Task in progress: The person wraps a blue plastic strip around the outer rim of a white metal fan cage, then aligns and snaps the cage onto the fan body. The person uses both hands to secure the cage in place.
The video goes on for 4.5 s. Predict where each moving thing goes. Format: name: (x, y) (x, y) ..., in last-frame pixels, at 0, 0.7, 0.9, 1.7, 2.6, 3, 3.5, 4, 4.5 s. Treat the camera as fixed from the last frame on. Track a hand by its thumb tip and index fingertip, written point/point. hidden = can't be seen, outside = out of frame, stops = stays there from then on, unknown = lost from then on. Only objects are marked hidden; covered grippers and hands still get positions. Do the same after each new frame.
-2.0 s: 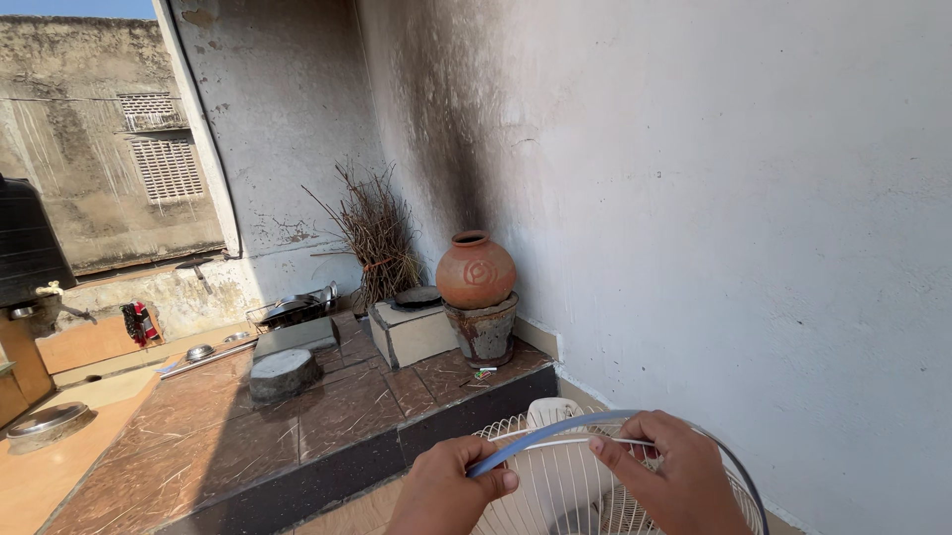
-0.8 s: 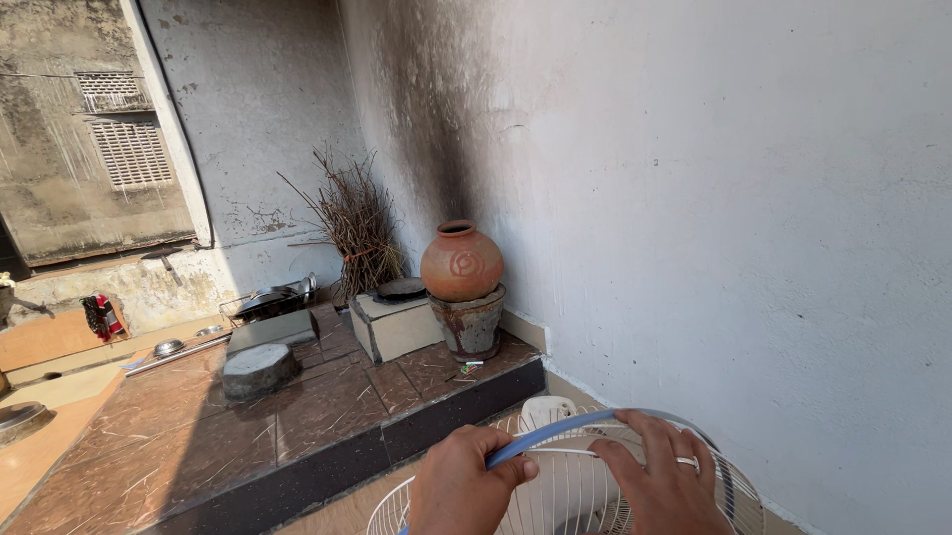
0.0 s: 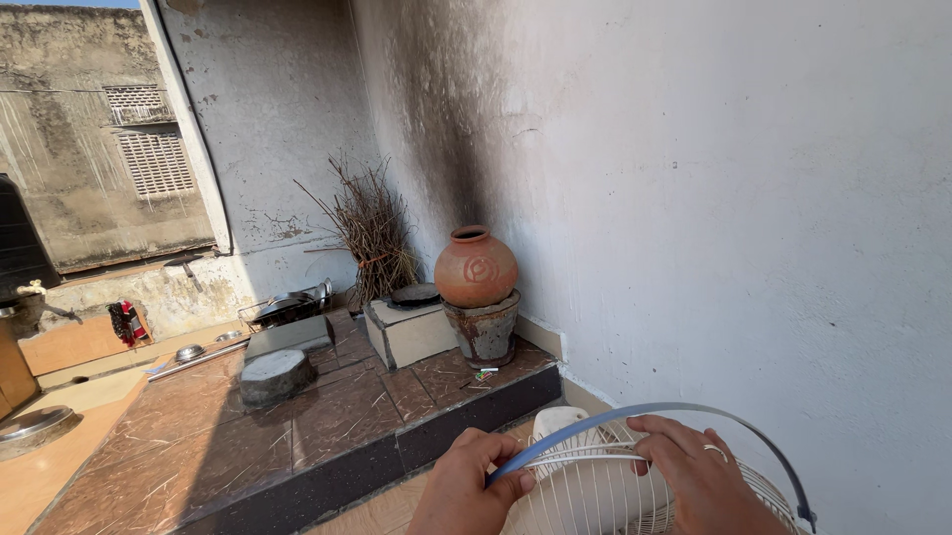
blue plastic rim strip: (632, 410) (596, 413) (591, 416) (583, 433) (573, 412) (605, 422) (581, 434) stops
white wire front fan cage: (602, 502) (596, 500) (595, 504) (593, 507) (576, 499) (582, 505) stops
left hand: (533, 479)/(526, 460) (526, 472)/(517, 464) (535, 476)/(521, 460) (511, 492)/(513, 478) (492, 472)/(489, 461) (513, 480)/(521, 462) (509, 485)/(513, 462) (515, 475)/(527, 445) (558, 509)/(531, 452)
right hand: (618, 509)/(639, 469) outside/(637, 442) outside/(641, 447) outside/(625, 465) (594, 533)/(626, 452) (581, 506)/(605, 458) (595, 506)/(619, 461) (588, 526)/(618, 450) (574, 519)/(612, 453)

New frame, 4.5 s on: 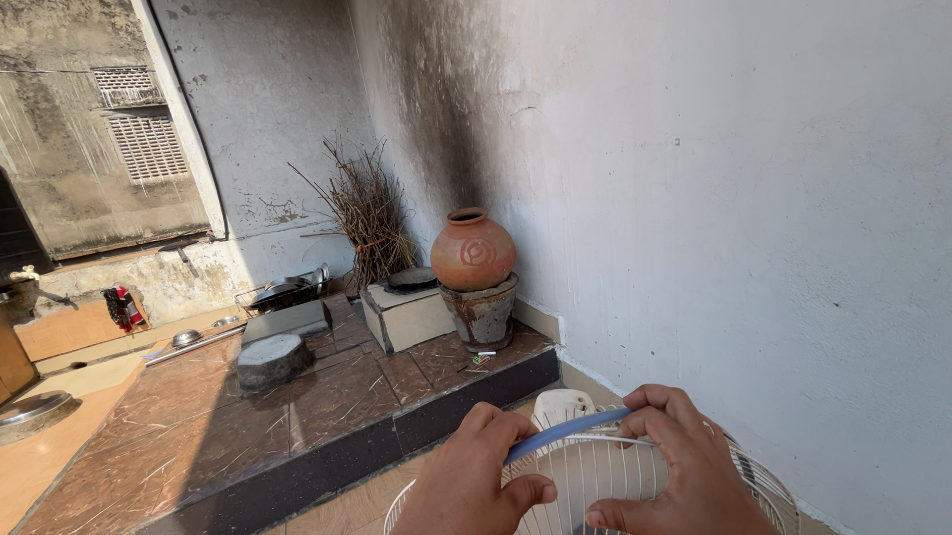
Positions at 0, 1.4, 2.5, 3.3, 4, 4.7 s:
blue plastic rim strip: (580, 424) (599, 408) (577, 393) (584, 376) (556, 475) (561, 485)
white wire front fan cage: (588, 487) (590, 479) (580, 477) (562, 476) (563, 473) (561, 497)
left hand: (560, 495)/(532, 437) (571, 510)/(531, 445) (520, 438)/(520, 414) (462, 397)/(467, 379) (529, 516)/(483, 423) (516, 525)/(503, 455)
right hand: (577, 505)/(616, 437) (601, 516)/(615, 410) (603, 522)/(604, 414) (615, 500)/(620, 416) (591, 517)/(613, 416) (571, 524)/(599, 442)

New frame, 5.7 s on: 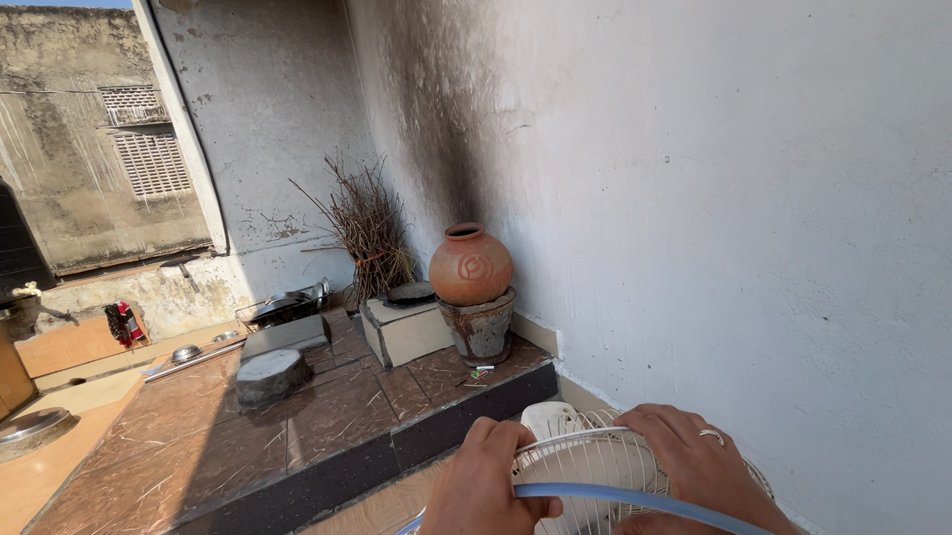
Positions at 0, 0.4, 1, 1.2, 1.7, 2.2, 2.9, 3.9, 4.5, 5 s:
blue plastic rim strip: (580, 490) (581, 501) (583, 509) (567, 506) (562, 503) (580, 513) (566, 510) (548, 519) (567, 511) outside
white wire front fan cage: (580, 484) (581, 490) (583, 490) (574, 490) (576, 487) (580, 493) (569, 491) (560, 498) (574, 505) outside
left hand: (561, 516)/(529, 450) (564, 514)/(530, 448) (570, 515)/(532, 443) outside/(514, 443) outside/(515, 440) outside/(515, 453) (538, 493)/(502, 436) outside/(504, 445) (547, 518)/(514, 455) outside/(534, 518)
right hand: (610, 532)/(626, 424) outside/(626, 421) (611, 532)/(627, 419) (592, 532)/(612, 421) (593, 524)/(615, 424) (609, 528)/(622, 428) (606, 490)/(633, 452) outside/(604, 431) (586, 526)/(632, 441) outside/(633, 507)

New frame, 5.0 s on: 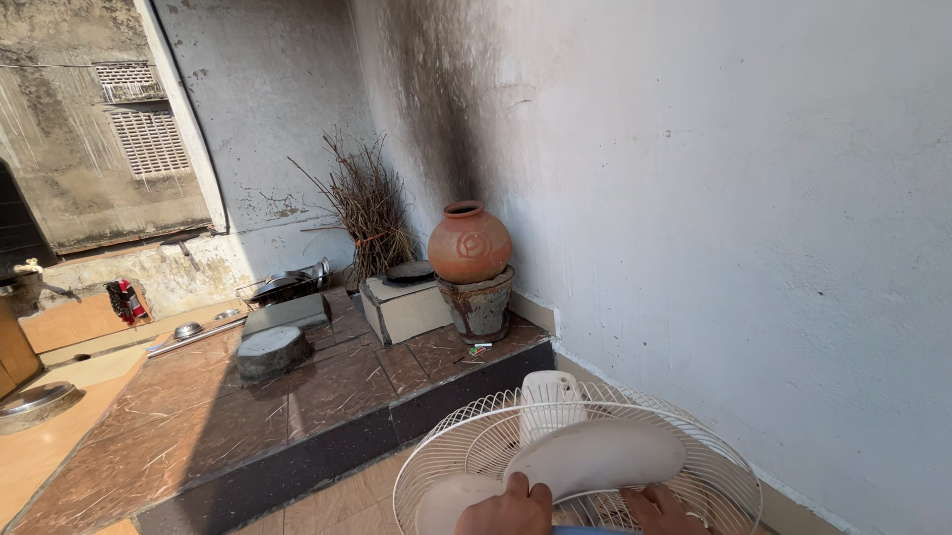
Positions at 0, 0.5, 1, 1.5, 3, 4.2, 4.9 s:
blue plastic rim strip: (580, 531) (587, 507) (595, 476) (616, 447) (559, 398) (570, 405) (561, 404)
white wire front fan cage: (588, 514) (593, 526) (566, 512) (586, 467) (570, 462) (567, 474) (569, 473)
left hand: (541, 516)/(530, 492) outside/(512, 518) outside/(479, 482) (550, 509)/(520, 441) (513, 413)/(523, 399) (505, 440)/(536, 402) (539, 495)/(522, 433)
right hand: (610, 520)/(628, 482) (622, 528)/(644, 485) outside/(634, 488) (615, 496)/(658, 378) (545, 485)/(596, 396) (532, 457)/(598, 375) (535, 459)/(575, 397)

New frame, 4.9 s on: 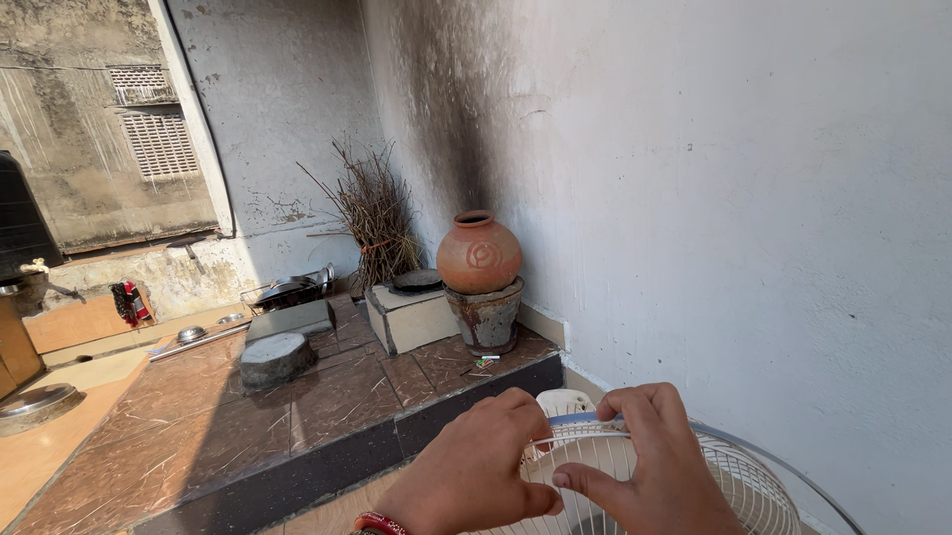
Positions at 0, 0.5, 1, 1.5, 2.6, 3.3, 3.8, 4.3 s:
blue plastic rim strip: (580, 419) (571, 417) (580, 414) (572, 418) (564, 424) (582, 425) (676, 381) (742, 322)
white wire front fan cage: (588, 490) (590, 484) (582, 483) (580, 486) (572, 495) (578, 493) (587, 484) (622, 484)
left hand: (559, 513)/(540, 447) (555, 515)/(533, 448) (560, 505)/(541, 441) (557, 516)/(539, 450) (553, 521)/(536, 426) (536, 464)/(533, 443) (538, 440)/(534, 425) (546, 429)/(542, 408)
right hand: (552, 475)/(593, 412) (578, 522)/(600, 413) (579, 490)/(573, 414) (563, 496)/(584, 428) (562, 485)/(586, 450) (582, 528)/(595, 462) (623, 466)/(650, 451) (769, 474)/(769, 509)

